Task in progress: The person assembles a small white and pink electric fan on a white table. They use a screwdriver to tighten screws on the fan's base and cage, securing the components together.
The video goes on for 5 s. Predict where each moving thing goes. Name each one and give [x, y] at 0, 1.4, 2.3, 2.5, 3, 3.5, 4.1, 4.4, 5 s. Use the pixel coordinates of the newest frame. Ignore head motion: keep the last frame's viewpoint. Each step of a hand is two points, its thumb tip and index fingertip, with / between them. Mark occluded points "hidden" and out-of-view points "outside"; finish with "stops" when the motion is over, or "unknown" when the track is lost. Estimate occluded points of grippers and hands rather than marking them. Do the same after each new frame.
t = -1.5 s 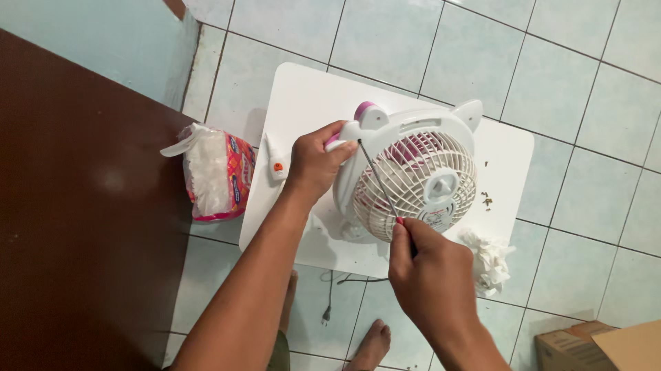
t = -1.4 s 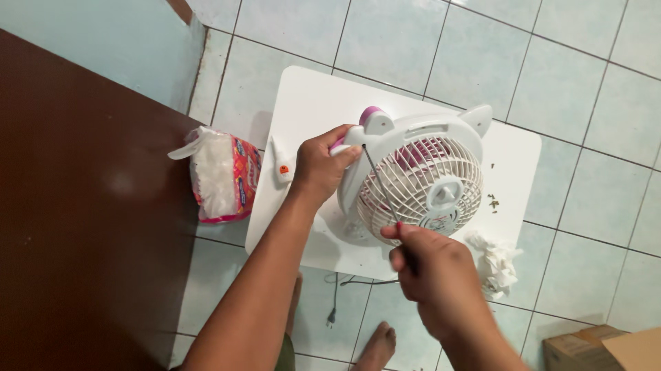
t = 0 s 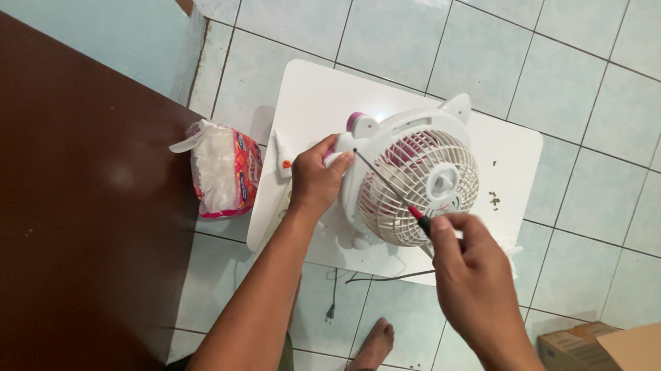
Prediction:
screwdriver with black and red handle: [413, 210] [409, 207] [406, 211] [403, 215] [412, 227] [418, 222] [404, 227] [412, 227] [449, 273]
small metal screw: [354, 150] [350, 155] [349, 159] [350, 160] [350, 161] [352, 166] [353, 164] [353, 161] hidden
left hand: [349, 155]/[346, 138] [345, 164]/[338, 146] [345, 168]/[335, 145] [346, 167]/[335, 143] [346, 169]/[338, 146] [348, 172]/[339, 151] [348, 169]/[339, 145] [347, 168]/[340, 141] [352, 165]/[343, 144]
right hand: [436, 228]/[435, 232] [419, 236]/[425, 208] [415, 237]/[414, 219] [412, 233]/[412, 228] [425, 236]/[424, 237] [423, 232]/[435, 225] [415, 241]/[406, 229] [434, 231]/[412, 234] [456, 286]/[442, 284]

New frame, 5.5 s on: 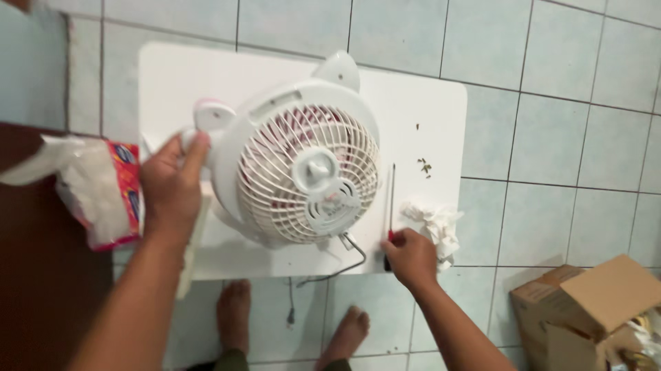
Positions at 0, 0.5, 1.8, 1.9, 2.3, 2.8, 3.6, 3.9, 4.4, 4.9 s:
screwdriver with black and red handle: [390, 229] [384, 240] stops
left hand: [204, 137]/[211, 131] [225, 127]/[227, 128] [213, 120]/[223, 132] [211, 119]/[221, 131] [215, 121]/[221, 125] [222, 126]/[224, 126] [226, 128]/[228, 128] [230, 132]/[230, 129] [231, 133]/[233, 133] [233, 134]/[236, 136]
right hand: [384, 241]/[393, 240] [426, 167]/[431, 170] [224, 109]/[224, 102] [228, 113]/[228, 105] [230, 114]/[240, 106] [223, 111]/[239, 103] [247, 117]/[245, 95] [251, 117]/[248, 100] [246, 120]/[245, 100] [253, 113]/[249, 98]

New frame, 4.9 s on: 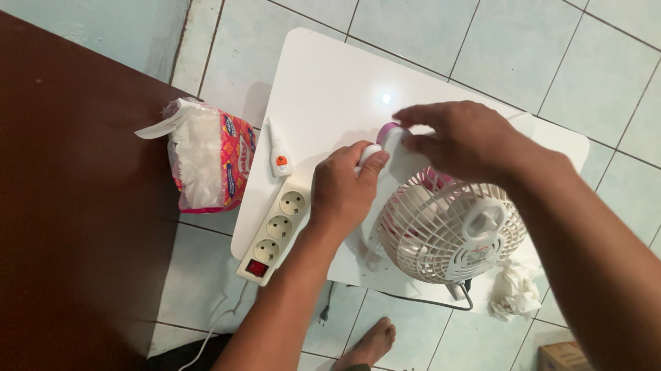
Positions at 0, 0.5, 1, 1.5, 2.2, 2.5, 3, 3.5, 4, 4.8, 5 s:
white and pink electric fan: [445, 204] [440, 210] [443, 213] [445, 214] stops
screwdriver with black and red handle: [467, 283] [467, 283] [484, 282] [569, 312] [465, 272] [463, 268] [466, 267] [493, 252] [505, 246] [521, 249] [510, 246]
small metal screw: hidden hidden [396, 158] [396, 158] [396, 158] [395, 160] [397, 161] [403, 167] stops
left hand: [385, 153]/[375, 151] [391, 154]/[365, 166] [385, 152]/[377, 144] [386, 168]/[380, 147] [390, 168]/[386, 151] [390, 167]/[386, 152] [390, 165]/[386, 153] [391, 166]/[386, 156] [391, 166]/[386, 158] [387, 171]/[386, 154] [386, 171]/[385, 156]
right hand: [412, 137]/[403, 117] [583, 220]/[576, 222] [462, 278]/[473, 277] [553, 342]/[558, 319] [463, 300]/[470, 275] [460, 296]/[467, 271] [464, 297]/[481, 287] [508, 299]/[519, 264] [520, 285]/[565, 249] [514, 268]/[567, 223] [513, 269]/[554, 235]

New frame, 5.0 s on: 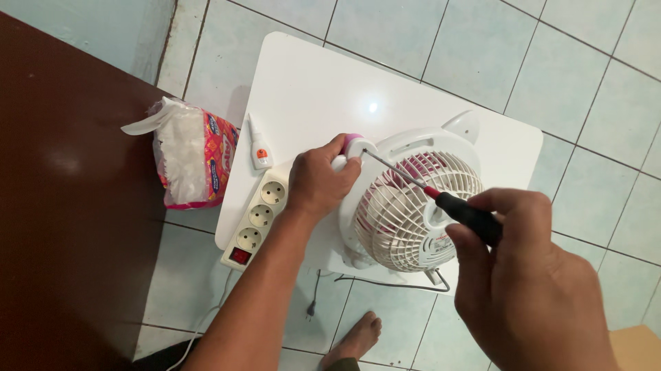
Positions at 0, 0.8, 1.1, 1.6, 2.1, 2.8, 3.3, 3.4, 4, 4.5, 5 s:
screwdriver with black and red handle: [429, 191] [429, 180] [431, 185] [426, 172] [418, 174] [416, 178] [417, 177] [415, 179] [420, 176] [416, 169] [418, 178]
left hand: [357, 158]/[357, 145] [361, 158]/[359, 144] [360, 158]/[358, 145] [358, 157]/[355, 144] [356, 157]/[351, 143] [354, 159]/[348, 148] [353, 160]/[345, 151] stops
right hand: [464, 235]/[497, 202] [458, 221]/[493, 186] [450, 216]/[497, 168] [461, 209]/[492, 175] [443, 205]/[472, 183] [435, 205]/[469, 169] [435, 207]/[465, 174] [429, 207]/[465, 191] [450, 203]/[480, 177] [444, 197]/[478, 172] [442, 205]/[468, 179]

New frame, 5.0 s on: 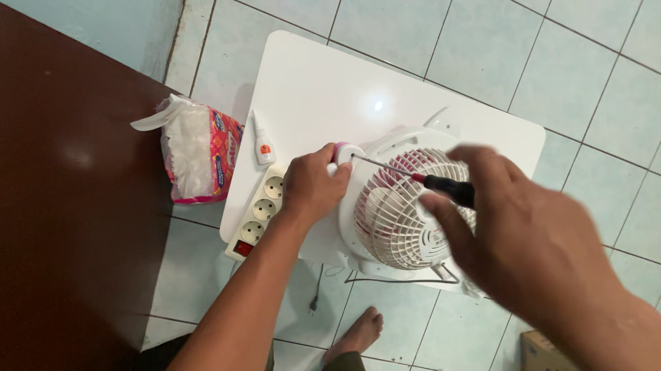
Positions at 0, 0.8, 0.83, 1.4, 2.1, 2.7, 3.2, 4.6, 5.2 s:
white and pink electric fan: [406, 200] [410, 202] [409, 203] [408, 206] [404, 202] [398, 198] [395, 195] [419, 204] [416, 197]
screwdriver with black and red handle: [415, 176] [419, 182] [417, 183] [410, 196] [428, 211] [493, 261] [456, 237] [474, 267] hidden
small metal screw: hidden hidden hidden hidden hidden hidden hidden [502, 210] [334, 200]
left hand: [348, 165]/[342, 153] [351, 170]/[343, 161] [350, 171]/[343, 163] [351, 173]/[342, 162] [343, 175]/[334, 165] [335, 161]/[329, 155] [331, 188]/[322, 141] [331, 179]/[332, 152] [325, 174]/[328, 160]
right hand: [438, 203]/[465, 177] [445, 204]/[467, 201] [442, 209]/[465, 197] [435, 223]/[467, 233] [478, 223]/[450, 245] [506, 288]/[501, 286] [454, 262]/[460, 261] [530, 183]/[526, 183] [332, 205]/[331, 203]

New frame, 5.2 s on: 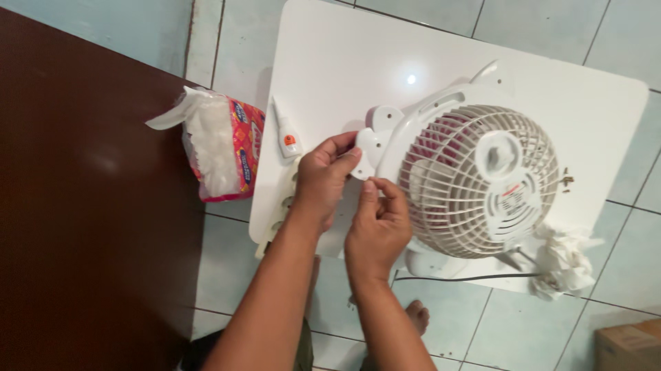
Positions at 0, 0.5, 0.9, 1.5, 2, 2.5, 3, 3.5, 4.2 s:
small metal screw: [370, 178] [360, 171] [359, 174] [358, 176] [357, 175] [358, 175] [355, 176] [353, 175] [366, 167]
right hand: [368, 184]/[367, 182] [362, 176]/[362, 174] [363, 180]/[365, 179] [370, 184]/[375, 173] [359, 181]/[365, 176] [356, 175]/[363, 180] [357, 190]/[365, 178] [353, 206]/[357, 176] [504, 298]/[507, 294]

